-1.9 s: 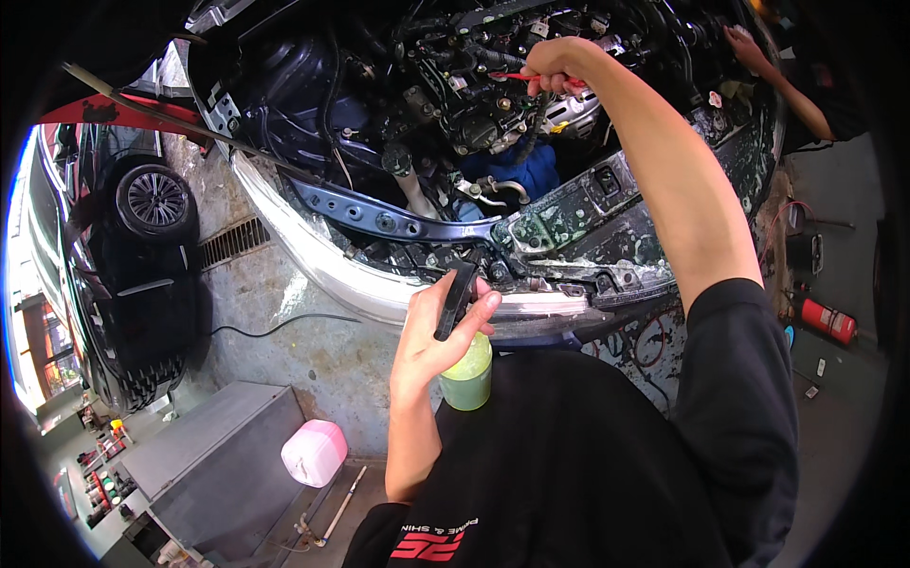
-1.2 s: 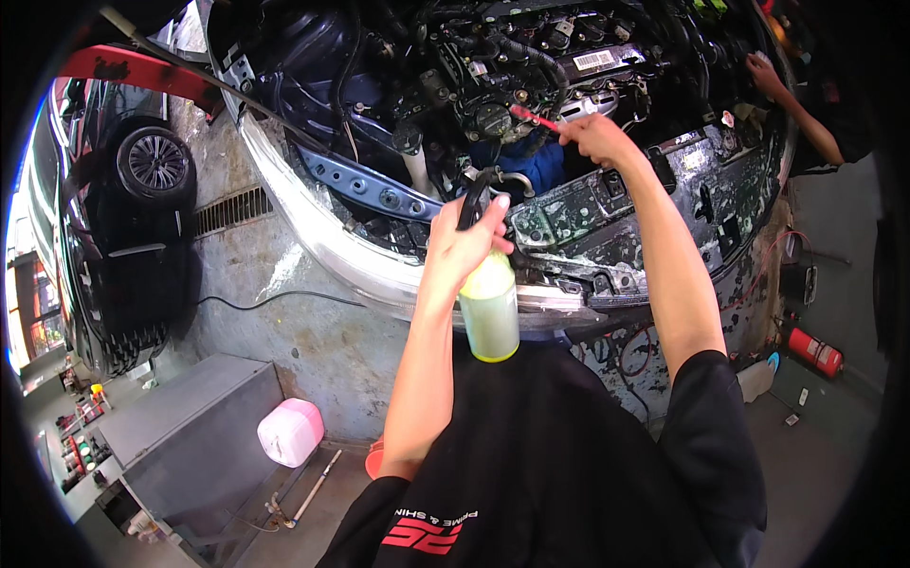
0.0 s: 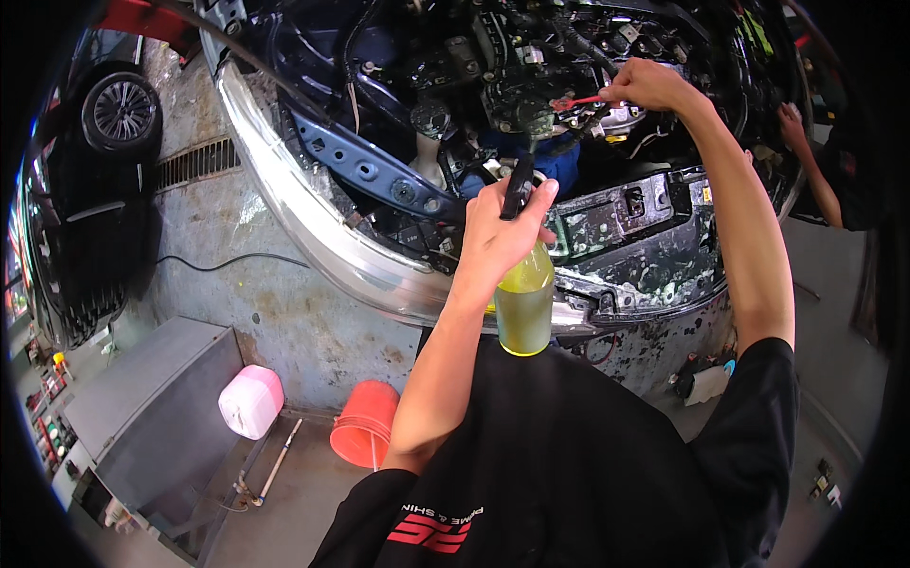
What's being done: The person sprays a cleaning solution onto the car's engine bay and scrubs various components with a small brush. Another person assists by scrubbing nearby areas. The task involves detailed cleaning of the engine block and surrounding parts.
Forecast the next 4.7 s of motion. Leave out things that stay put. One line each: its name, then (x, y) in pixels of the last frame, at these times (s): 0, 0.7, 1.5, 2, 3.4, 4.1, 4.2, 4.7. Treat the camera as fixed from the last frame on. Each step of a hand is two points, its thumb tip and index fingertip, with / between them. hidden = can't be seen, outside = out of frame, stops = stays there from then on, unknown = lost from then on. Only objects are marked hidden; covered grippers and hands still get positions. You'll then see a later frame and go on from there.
yellow-green spray bottle with black trigger: (523, 275) (537, 294) (522, 312) (505, 335) (517, 350) (511, 345) (509, 336) (506, 332)
small red toothbrush: (590, 99) (561, 102) (537, 144) (554, 148) (565, 135) (557, 155) (566, 139) (540, 147)
left hand: (550, 184)/(541, 200) (575, 214)/(560, 222) (540, 235)/(534, 241) (525, 260)/(519, 264) (543, 282)/(531, 285) (533, 268)/(522, 269) (537, 256)/(522, 266) (537, 254)/(519, 255)
right hand: (601, 94)/(621, 100) (577, 96)/(599, 103) (555, 162)/(554, 153) (567, 164)/(567, 158) (582, 145)/(582, 138) (567, 170)/(564, 171) (563, 160)/(554, 164) (546, 165)/(537, 169)

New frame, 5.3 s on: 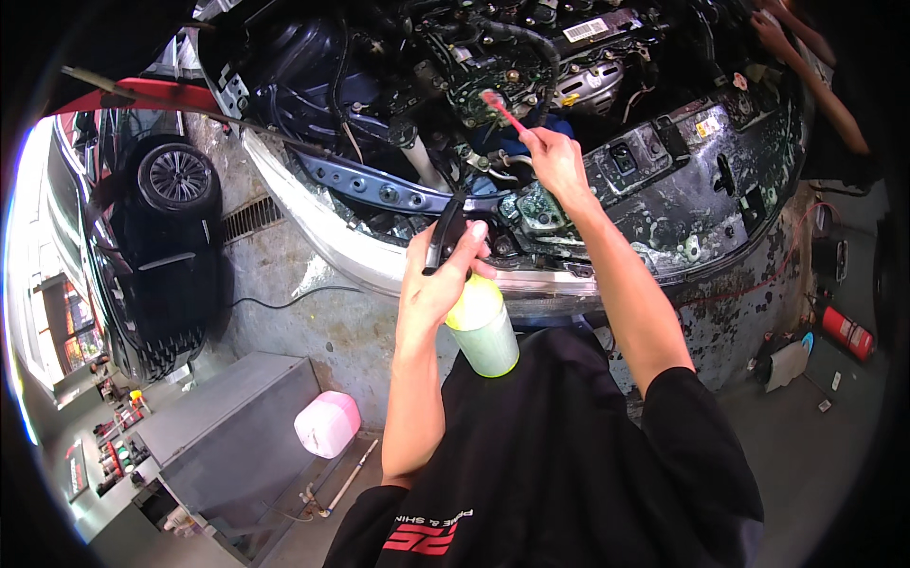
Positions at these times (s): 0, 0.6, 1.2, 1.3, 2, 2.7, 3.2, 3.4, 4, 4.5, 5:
yellow-green spray bottle with black trigger: (473, 304) (429, 320) (419, 326) (421, 320) (438, 318) (427, 319) (427, 325) (416, 327) (411, 301) (435, 317) (425, 325)
small red toothbrush: (513, 121) (433, 134) (443, 140) (448, 130) (444, 153) (430, 160) (451, 162) (422, 157) (428, 166) (483, 155) (497, 154)
left hand: (483, 226)/(481, 235) (426, 249)/(427, 256) (418, 257)/(421, 262) (424, 251)/(424, 255) (433, 248)/(437, 257) (427, 250)/(426, 256) (423, 261)/(424, 265) (409, 260)/(411, 263) (402, 230)/(398, 237) (433, 252)/(429, 256) (427, 263)/(424, 266)
right hand: (528, 126)/(531, 131) (450, 130)/(451, 130) (459, 143)/(462, 144) (457, 149)/(459, 149) (464, 165)/(462, 156) (452, 168)/(437, 163) (456, 171)/(449, 174) (429, 165)/(426, 168) (427, 187)/(422, 185) (500, 167)/(493, 171) (509, 158)/(500, 157)

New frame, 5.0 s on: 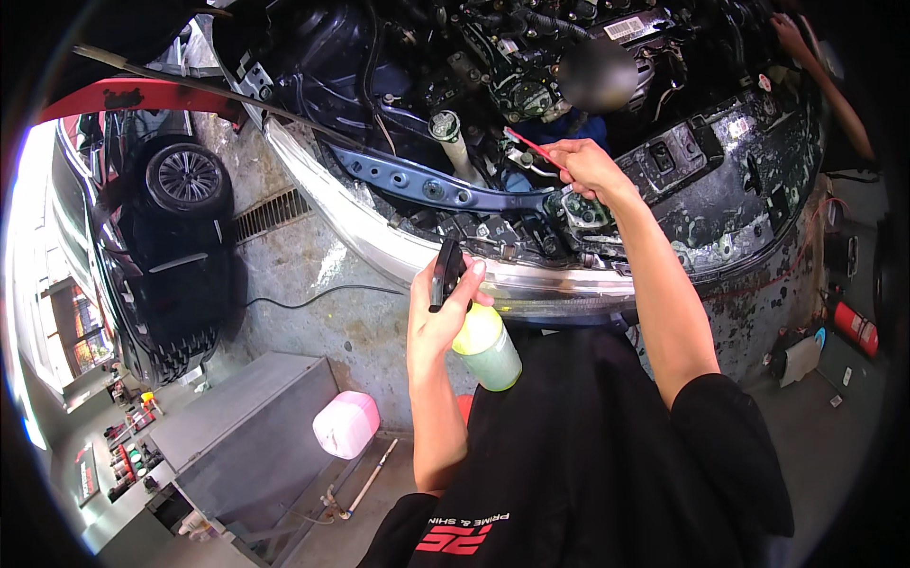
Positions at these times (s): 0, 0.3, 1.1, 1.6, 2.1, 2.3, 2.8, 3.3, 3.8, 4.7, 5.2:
yellow-green spray bottle with black trigger: (478, 328) (478, 331) (477, 332) (477, 333) (471, 323) (475, 302) (471, 307) (436, 314) (373, 296) (326, 258) (318, 265)
small red toothbrush: (539, 151) (541, 158) (547, 143) (549, 130) (490, 123) (496, 140) (461, 131) (417, 156) (346, 160) (323, 152) (292, 121)
left hand: (481, 264)/(474, 267) (482, 267)/(474, 268) (479, 271)/(473, 275) (485, 266)/(476, 270) (480, 252)/(475, 258) (476, 227)/(472, 237) (477, 236)/(469, 249) (412, 245)/(420, 252) (349, 217)/(357, 227) (309, 189)/(321, 197) (301, 201)/(311, 210)
right hand: (552, 156)/(541, 154) (555, 162)/(545, 160) (573, 145)/(568, 138) (570, 131)/(567, 129) (507, 117)/(513, 121) (501, 145)/(500, 161) (482, 119)/(486, 115) (435, 160)/(429, 153) (366, 172)/(364, 160) (330, 163)/(329, 150) (305, 138)/(306, 130)

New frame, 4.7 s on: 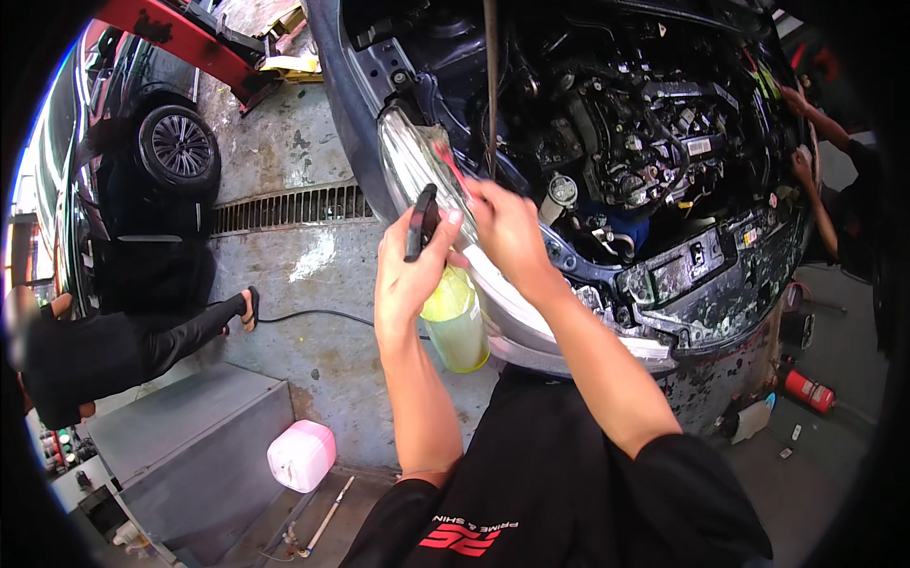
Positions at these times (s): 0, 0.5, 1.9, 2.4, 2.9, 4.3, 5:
yellow-green spray bottle with black trigger: (448, 295) (436, 301) (491, 378) (512, 400) (509, 395) (426, 342) (442, 367)
small red toothbrush: (458, 175) (424, 124) (504, 273) (512, 286) (506, 264) (521, 226) (514, 251)
left hand: (456, 212)/(449, 223) (443, 222)/(435, 235) (505, 310)/(488, 308) (519, 339)/(504, 341) (527, 336)/(504, 327) (468, 296)/(459, 287) (469, 320)/(462, 309)
right hand: (467, 190)/(461, 175) (437, 149)/(433, 141) (512, 289)/(506, 272) (523, 306)/(515, 294) (518, 288)/(511, 276) (537, 234)/(532, 222) (532, 270)/(524, 256)

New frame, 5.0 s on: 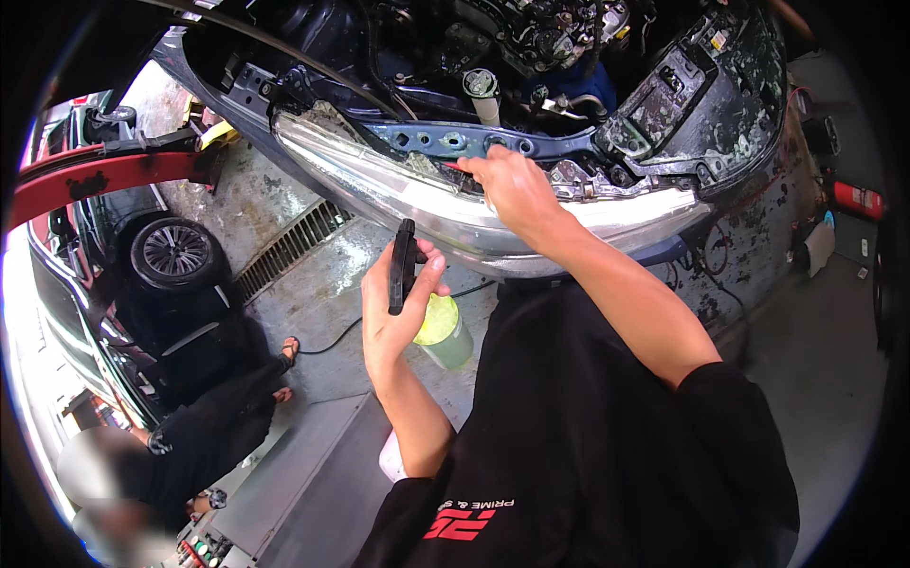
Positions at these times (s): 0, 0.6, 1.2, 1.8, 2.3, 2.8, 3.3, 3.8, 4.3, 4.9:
yellow-green spray bottle with black trigger: (434, 317) (477, 315) (501, 311) (481, 309) (472, 320) (532, 297) (518, 313) (513, 323) (489, 321) (482, 309)
small red toothbrush: (462, 168) (555, 156) (475, 133) (465, 121) (438, 116) (567, 144) (574, 150) (599, 147) (597, 180) (532, 172)
left hand: (435, 259)/(427, 251) (502, 264)/(486, 260) (523, 262)/(508, 254) (501, 264)/(488, 252) (488, 286)/(472, 271) (562, 258)/(547, 242) (550, 270)/(533, 257) (539, 278)/(523, 267) (508, 259)/(495, 261) (522, 257)/(507, 255)
right hand: (491, 177)/(476, 167) (585, 155)/(573, 151) (506, 139)/(496, 136) (495, 116)/(488, 121) (462, 113)/(463, 120) (594, 145)/(595, 149) (602, 152)/(596, 144) (619, 129)/(613, 129) (621, 184)/(620, 184) (562, 172)/(563, 172)

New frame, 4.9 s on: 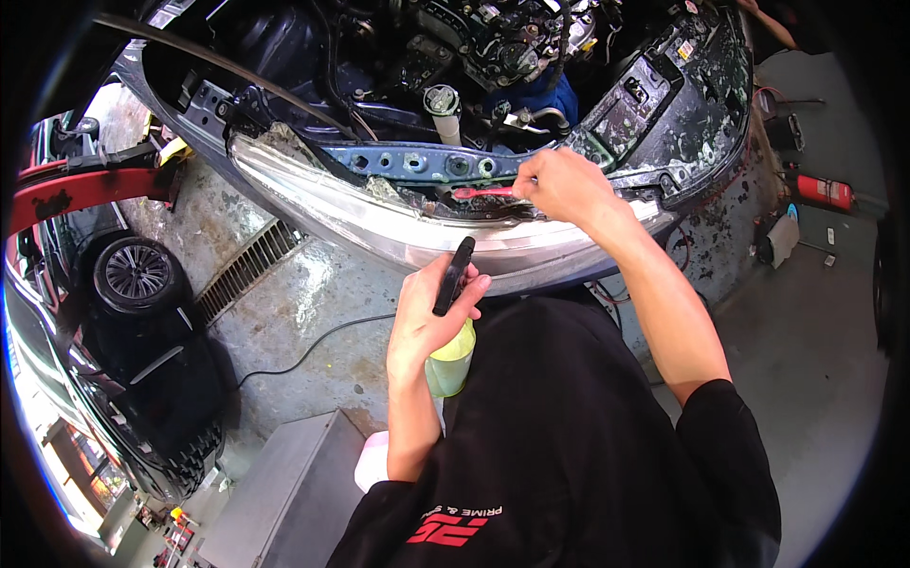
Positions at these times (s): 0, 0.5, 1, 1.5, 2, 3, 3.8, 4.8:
yellow-green spray bottle with black trigger: (449, 335) (441, 342) (458, 335) (480, 325) (499, 322) (490, 318) (506, 315) (581, 326)
small red toothbrush: (495, 192) (487, 185) (529, 197) (590, 192) (538, 194) (528, 201) (601, 212) (605, 189)
left hand: (488, 281)/(472, 279) (477, 291)/(463, 288) (500, 279)/(487, 278) (527, 275)/(508, 277) (540, 274)/(520, 275) (533, 270)/(516, 266) (552, 277)/(535, 270) (604, 285)/(587, 283)
right hand: (526, 190)/(526, 190) (509, 163)/(509, 161) (551, 206)/(562, 213) (608, 191)/(612, 195) (561, 199)/(565, 200) (555, 192)/(555, 195) (625, 219)/(631, 220) (621, 184)/(629, 179)

